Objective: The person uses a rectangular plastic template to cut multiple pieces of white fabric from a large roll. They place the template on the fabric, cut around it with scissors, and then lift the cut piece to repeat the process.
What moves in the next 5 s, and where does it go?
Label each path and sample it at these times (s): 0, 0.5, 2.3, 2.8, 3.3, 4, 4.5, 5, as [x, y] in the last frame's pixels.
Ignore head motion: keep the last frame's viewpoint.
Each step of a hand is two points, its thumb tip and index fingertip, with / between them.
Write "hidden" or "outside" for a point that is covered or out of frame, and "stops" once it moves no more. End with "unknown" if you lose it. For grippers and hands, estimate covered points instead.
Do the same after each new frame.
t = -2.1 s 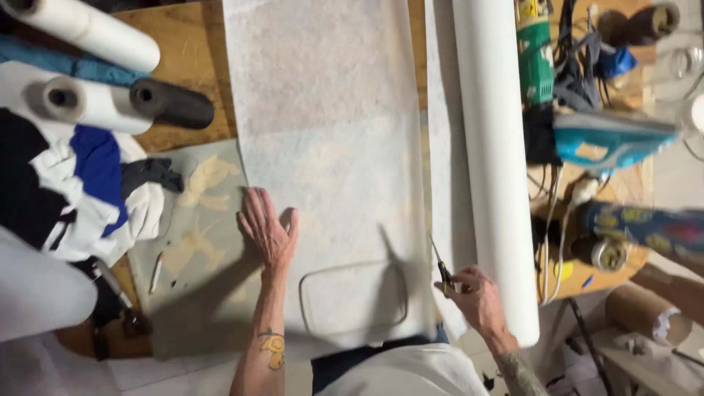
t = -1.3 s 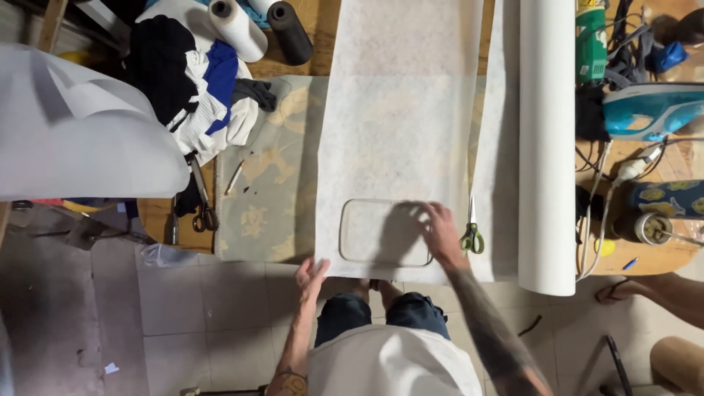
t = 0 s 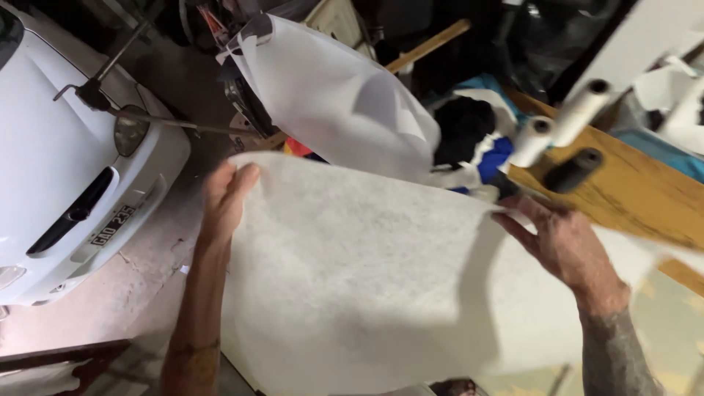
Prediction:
cut piece of white fabric: [407, 280] [342, 197] [302, 101] [300, 105] [317, 88] [340, 97] [436, 188] [436, 188]
left hand: [252, 167]/[257, 170] [266, 52]/[256, 44] [230, 71]/[228, 72] [226, 84]/[227, 85] [222, 81]/[221, 87] [343, 169]/[352, 162] [395, 285]/[402, 261] [536, 388]/[533, 378]
right hand: [498, 218]/[501, 203] [379, 153]/[369, 148] [301, 28]/[328, 24] [365, 157]/[375, 154] [424, 105]/[426, 100] [425, 205]/[429, 202] outside outside

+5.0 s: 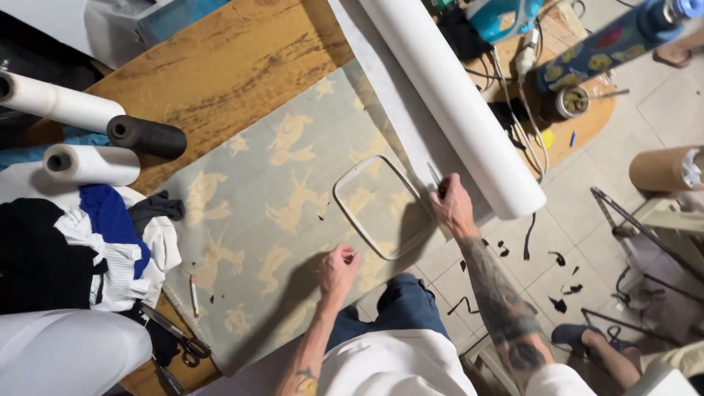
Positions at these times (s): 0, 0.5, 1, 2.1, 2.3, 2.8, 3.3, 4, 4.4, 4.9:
green-handled scissors: [440, 185] [351, 251] [446, 206] [502, 110] [501, 108] [498, 104] [495, 101] [494, 114] [508, 108] [507, 127]
rectangular plastic template frame: [383, 207] [315, 263] [230, 308] [236, 310] stops
large roll of white fabric: [456, 99] [456, 99] [456, 99] [441, 78] [450, 78] [473, 76] [450, 83] [447, 83] [454, 80] [452, 88]
left hand: [357, 255]/[351, 250] [297, 293]/[299, 296] [246, 303]/[233, 302] [454, 128]/[451, 135] [441, 118]/[435, 124] [320, 188]/[307, 192] [287, 237]/[274, 244] [288, 240]/[286, 243] [285, 240]/[277, 242] [281, 251]/[274, 253]
right hand: [431, 199]/[439, 189] [368, 259]/[364, 252] [438, 212]/[440, 200] [488, 117]/[482, 103] [488, 102]/[480, 115] [497, 84]/[481, 113] [487, 109]/[486, 108] [482, 122]/[495, 98] [482, 130]/[495, 108] [496, 132]/[504, 114]

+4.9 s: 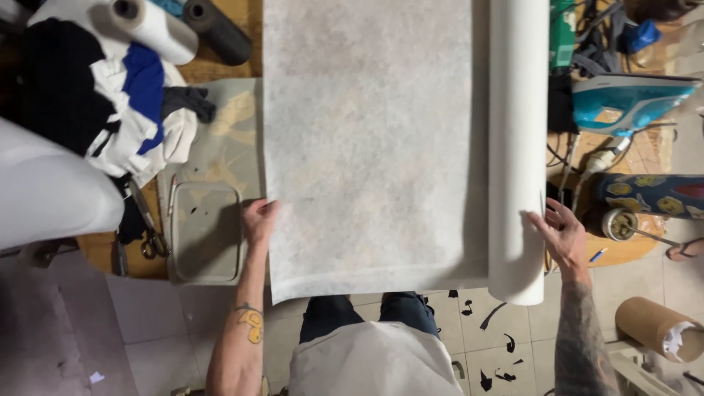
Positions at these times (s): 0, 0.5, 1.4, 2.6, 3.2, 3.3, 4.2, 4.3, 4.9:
green-handled scissors: [546, 215] [546, 227] [463, 348] [441, 335] [411, 336] [413, 334] [430, 330] [429, 326] [428, 314]
rectangular plastic template frame: [206, 232] [208, 234] [346, 239] [351, 247] stops
large roll of white fabric: [517, 148] [515, 156] [517, 241] stops
left hand: [275, 205]/[269, 202] [245, 246]/[241, 242] [343, 279]/[342, 280] [344, 285]/[345, 286] [415, 340]/[412, 323] [416, 332]/[412, 318] [425, 283]/[414, 283] stops
right hand: [533, 214]/[549, 200] [521, 227]/[542, 216] [441, 343]/[443, 338] [441, 360]/[436, 319] [406, 355]/[416, 327] [415, 349]/[428, 338] [422, 344]/[427, 348] [422, 339]/[426, 343] [421, 329]/[426, 337]

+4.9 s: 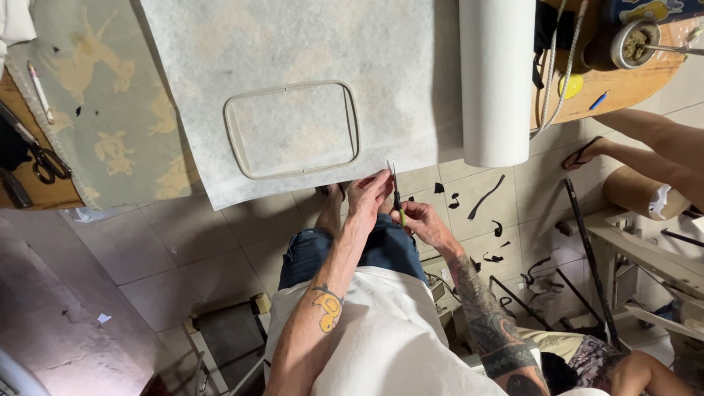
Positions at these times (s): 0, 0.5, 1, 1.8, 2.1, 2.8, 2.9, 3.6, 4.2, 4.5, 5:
green-handled scissors: [397, 199] [400, 197] [399, 196] [395, 161] [390, 130] [389, 76] [388, 61] outside outside outside outside
left hand: [392, 171]/[385, 172] [394, 168]/[385, 171] [395, 169]/[386, 173] [389, 173]/[385, 174] [391, 172]/[386, 175] [304, 89]/[271, 51] [303, 87]/[271, 49] [302, 81]/[271, 48] [301, 80]/[268, 47] [301, 87]/[271, 56] [300, 90]/[270, 62]
right hand: [391, 216]/[397, 223] [393, 215]/[399, 221] [396, 212]/[401, 220] [387, 177]/[396, 188] [386, 147]/[395, 160] [383, 99]/[392, 112] [381, 87]/[392, 101] outside outside outside outside

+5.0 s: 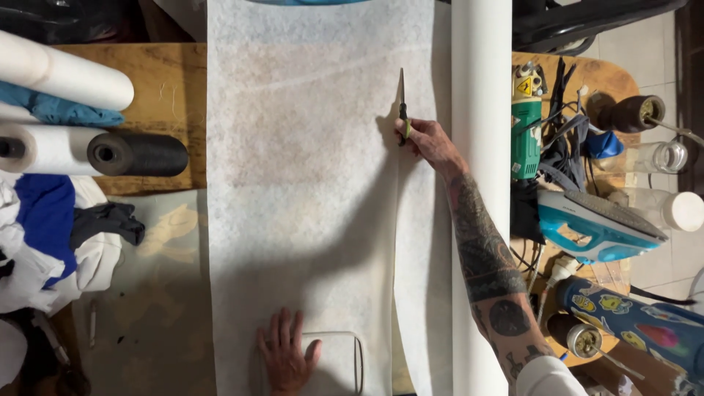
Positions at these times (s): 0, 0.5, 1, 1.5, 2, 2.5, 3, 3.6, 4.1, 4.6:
green-handled scissors: [403, 110] [405, 48] [435, 69] [421, 371] [419, 331] [424, 338] stops
rectangular plastic template frame: [312, 365] [312, 365] [312, 365] [312, 365] [312, 365] [324, 363] [306, 352] stops
cut piece of white fabric: [304, 204] [304, 204] [304, 204] [304, 204] [321, 212] [258, 271] outside outside outside outside
left hand: [321, 340]/[299, 315] [321, 341]/[299, 314] [321, 338]/[300, 312] [275, 363]/[251, 348] [241, 359]/[235, 355] outside outside outside outside outside
right hand: [397, 122]/[396, 137] [399, 58]/[397, 75] [424, 80]/[423, 86] [413, 375]/[420, 374] [411, 350]/[417, 340] [362, 349]/[375, 337] outside outside outside outside

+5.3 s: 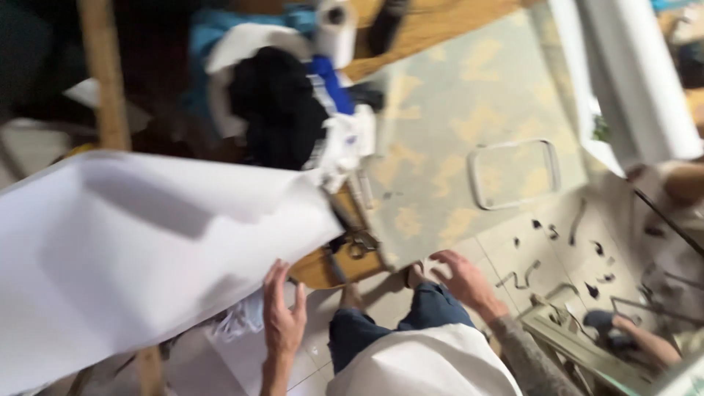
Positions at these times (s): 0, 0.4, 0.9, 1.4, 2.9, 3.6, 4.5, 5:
green-handled scissors: [600, 126] [600, 126] [600, 126] [600, 126] [673, 179] outside [682, 175] [678, 176]
rectangular plastic template frame: [514, 174] [507, 174] [485, 181] [396, 220] [400, 207] stops
large roll of white fabric: [638, 77] [638, 77] [638, 77] [638, 77] [646, 25] outside [662, 42] [684, 38]
left hand: [301, 284]/[287, 263] [442, 250]/[437, 233] [478, 195]/[463, 190] [411, 255]/[397, 265] [560, 130]/[543, 137] [496, 157]/[476, 164] [432, 196]/[415, 197] [454, 202]/[435, 199]
right hand: [430, 269]/[429, 259] [554, 169]/[547, 158] [578, 133]/[583, 124] [599, 176]/[597, 170] [669, 152]/[664, 155] outside [685, 142]/[685, 146] [679, 146]/[689, 153]

